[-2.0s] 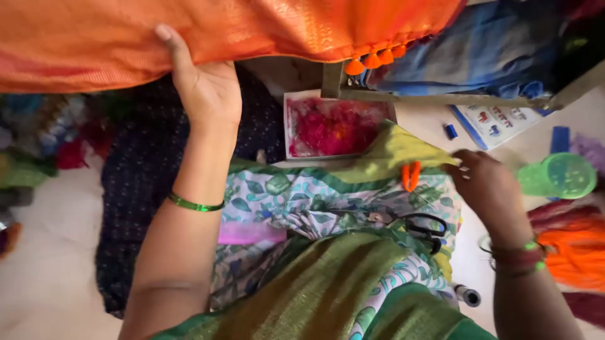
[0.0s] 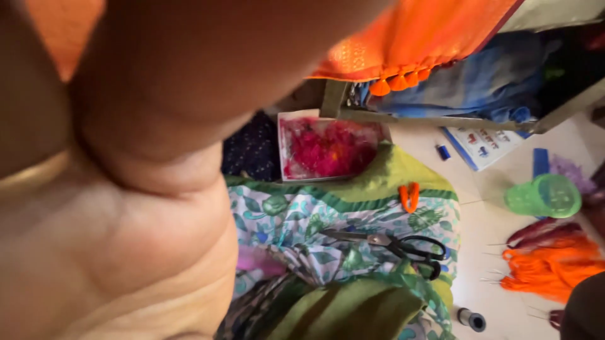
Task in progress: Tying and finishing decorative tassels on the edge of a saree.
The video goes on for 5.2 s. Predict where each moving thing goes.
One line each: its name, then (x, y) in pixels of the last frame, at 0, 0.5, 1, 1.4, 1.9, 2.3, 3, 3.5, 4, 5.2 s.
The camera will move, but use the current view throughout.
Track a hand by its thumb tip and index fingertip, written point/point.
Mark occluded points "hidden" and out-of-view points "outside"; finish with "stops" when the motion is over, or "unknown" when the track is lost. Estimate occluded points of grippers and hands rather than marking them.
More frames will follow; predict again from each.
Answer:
maroon thread bundle on a needle: (541, 231) (541, 231) (541, 231) (541, 231) (541, 231) (541, 231) (541, 231) (541, 231) (568, 217) (462, 178)
short orange thread tuft on a needle: (409, 197) (409, 197) (409, 197) (409, 197) (447, 213) (450, 244) stops
orange saree with tassels: (397, 36) (397, 36) (397, 36) (397, 36) (397, 36) (300, 7) (311, 34) (262, 40) stops
left hand: (180, 81)/(171, 48) (102, 226)/(67, 148) (221, 242)/(229, 232) (271, 246)/(271, 237) (336, 173)/(339, 149) (366, 82)/(377, 68) (405, 115)/(401, 103) (276, 181)/(281, 177) (278, 200)/(284, 200) (317, 212)/(315, 229)

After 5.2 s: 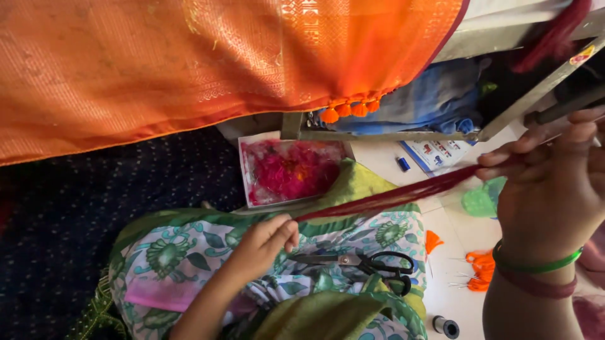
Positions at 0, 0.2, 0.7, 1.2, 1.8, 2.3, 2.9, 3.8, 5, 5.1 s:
maroon thread bundle on a needle: (392, 197) (409, 190) (368, 204) (381, 199) (458, 131) (456, 131) (292, 199) hidden (430, 215) (424, 223)
pink comb: (175, 297) (175, 297) (175, 297) (175, 297) (175, 297) (175, 297) (175, 297) (226, 244) (417, 220) (439, 215)
left hand: (292, 226)/(292, 243) (284, 212)/(286, 214) (392, 181)/(389, 169) (375, 178)/(371, 170) (361, 201)/(352, 212) (338, 199)/(337, 208) (301, 189)/(303, 178) (95, 215)/(98, 213) (361, 204)/(367, 210) (358, 211)/(364, 217)
right hand: (588, 137)/(565, 133) (538, 133)/(530, 121) (406, 170)/(408, 161) (407, 164)/(410, 161) outside (592, 122)/(593, 114) (303, 172)/(300, 163) (262, 264)/(253, 254) (443, 246)/(448, 238) (442, 246)/(448, 238)

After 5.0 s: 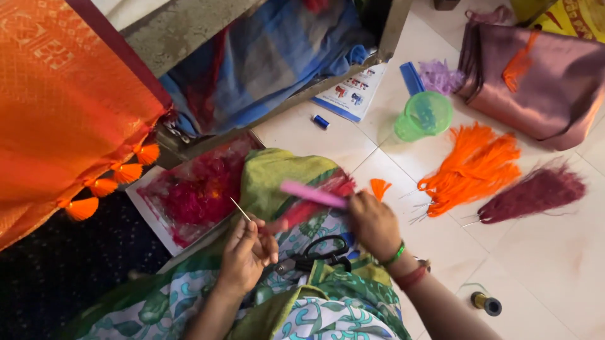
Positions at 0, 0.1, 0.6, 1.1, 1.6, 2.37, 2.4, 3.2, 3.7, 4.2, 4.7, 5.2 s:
maroon thread bundle on a needle: (307, 206) (308, 215) (290, 218) (285, 215) (293, 219) (284, 219) (284, 221) (163, 249) (165, 297) (233, 241) (368, 123) (175, 233)
pink comb: (321, 196) (339, 180) (318, 185) (300, 190) (355, 156) (288, 212) (291, 207) (346, 163) (259, 277) stops
orange saree with tassels: (66, 109) (66, 109) (66, 109) (66, 109) (66, 109) (66, 109) (66, 109) (66, 109) (66, 109) (66, 109) (66, 109) (73, 143)
left hand: (247, 224)/(257, 225) (250, 231)/(261, 232) (233, 242)/(242, 246) (228, 242)/(237, 246) (228, 247)/(236, 251) (228, 247)/(236, 252) (227, 247)/(236, 252) (71, 269)/(84, 268) (171, 293)/(167, 284) (226, 274)/(226, 266) (183, 240)/(157, 213) (82, 248)/(99, 232)
right hand: (363, 204)/(363, 193) (360, 205)/(363, 193) (353, 197)/(357, 189) (341, 199)/(343, 189) (359, 192)/(359, 183) (333, 213)/(327, 199) (332, 213)/(326, 198) (363, 196)/(360, 196) (180, 304)/(153, 298) (267, 137)/(259, 134) (363, 91)/(353, 83) (167, 210)/(163, 206)

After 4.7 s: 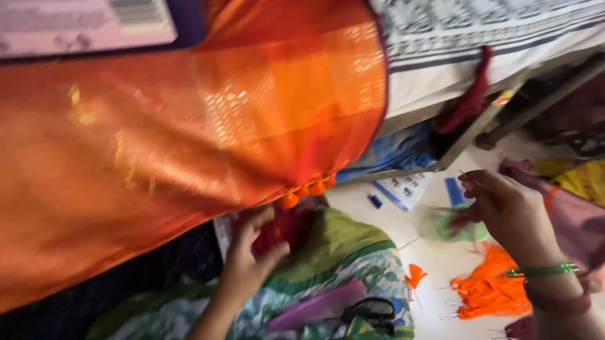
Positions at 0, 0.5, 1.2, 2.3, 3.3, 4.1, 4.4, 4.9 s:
maroon thread bundle on a needle: (465, 213) (290, 241) (288, 245) (284, 250) (278, 256) (283, 254) (286, 249) (275, 255)
orange saree with tassels: (194, 137) (177, 140) (178, 148) (162, 146) (155, 141) (160, 149) (161, 150) (153, 144)
left hand: (287, 249)/(272, 220) (265, 226)/(272, 219) (273, 238)/(273, 219) (261, 236)/(264, 226) (273, 209)/(279, 220) (269, 236)/(272, 229) (273, 239)/(275, 228) (264, 221)/(279, 214)
right hand: (470, 190)/(461, 182) (291, 221)/(289, 216) (299, 224)/(291, 218) (290, 229)/(284, 229) (291, 237)/(278, 240) (287, 231)/(283, 232) (297, 231)/(291, 231) (288, 233)/(283, 235)

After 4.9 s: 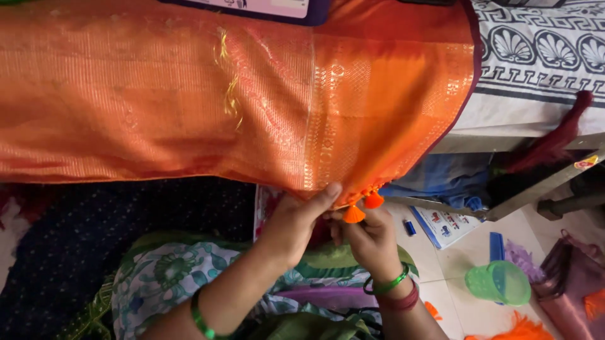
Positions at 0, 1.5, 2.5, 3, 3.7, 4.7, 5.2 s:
maroon thread bundle on a needle: (323, 231) (336, 238) (400, 172) (360, 201) (324, 227) (334, 228) (328, 227)
pink comb: (323, 298) (323, 298) (323, 298) (323, 298) (323, 298) (323, 298) (312, 314)
orange saree with tassels: (241, 102) (242, 104) (238, 103) (245, 99) (233, 92) (256, 118) (246, 97)
left hand: (334, 194)/(346, 194) (335, 201)/(349, 216) (331, 191)/(348, 194) (334, 209)/(338, 204) (322, 202)/(328, 213) (330, 201)/(333, 185) (336, 194)/(340, 193)
right hand: (340, 215)/(336, 216) (367, 204)/(372, 204) (553, 120)/(545, 118) unknown

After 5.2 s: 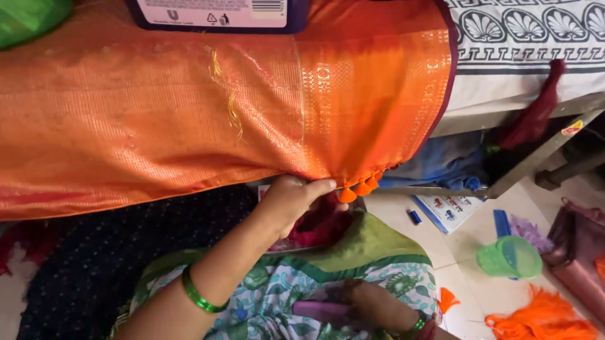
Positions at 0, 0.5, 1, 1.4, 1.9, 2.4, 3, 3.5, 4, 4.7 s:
maroon thread bundle on a needle: (326, 219) (326, 229) (321, 223) (314, 228) (320, 222) (318, 216) (319, 219) hidden hidden hidden
pink comb: (326, 311) (377, 225) (379, 197) (353, 254) (335, 289) stops
black-handled scissors: (368, 311) (368, 311) (368, 311) (368, 311) (362, 313) (381, 285) (413, 238) (407, 257) (373, 304) hidden
orange saree with tassels: (232, 109) (224, 105) (213, 95) (215, 106) (236, 111) (235, 106) (228, 107) (234, 109) (238, 105) (228, 119)
left hand: (329, 186)/(333, 186) (332, 187)/(340, 196) (328, 181)/(334, 186) (321, 188)/(327, 189) (322, 193)/(326, 190) (329, 189)/(326, 179) (332, 200)/(342, 166) (331, 200)/(323, 178) (321, 192)/(327, 188) (319, 192)/(322, 192)
right hand: (343, 319)/(329, 294) (386, 233)/(370, 220) (390, 213)/(370, 206) (374, 263)/(349, 250) (383, 325)/(371, 309) (452, 327)/(449, 320) (439, 287)/(450, 262) (429, 301)/(434, 277) (379, 284)/(376, 273) (324, 209)/(318, 218)

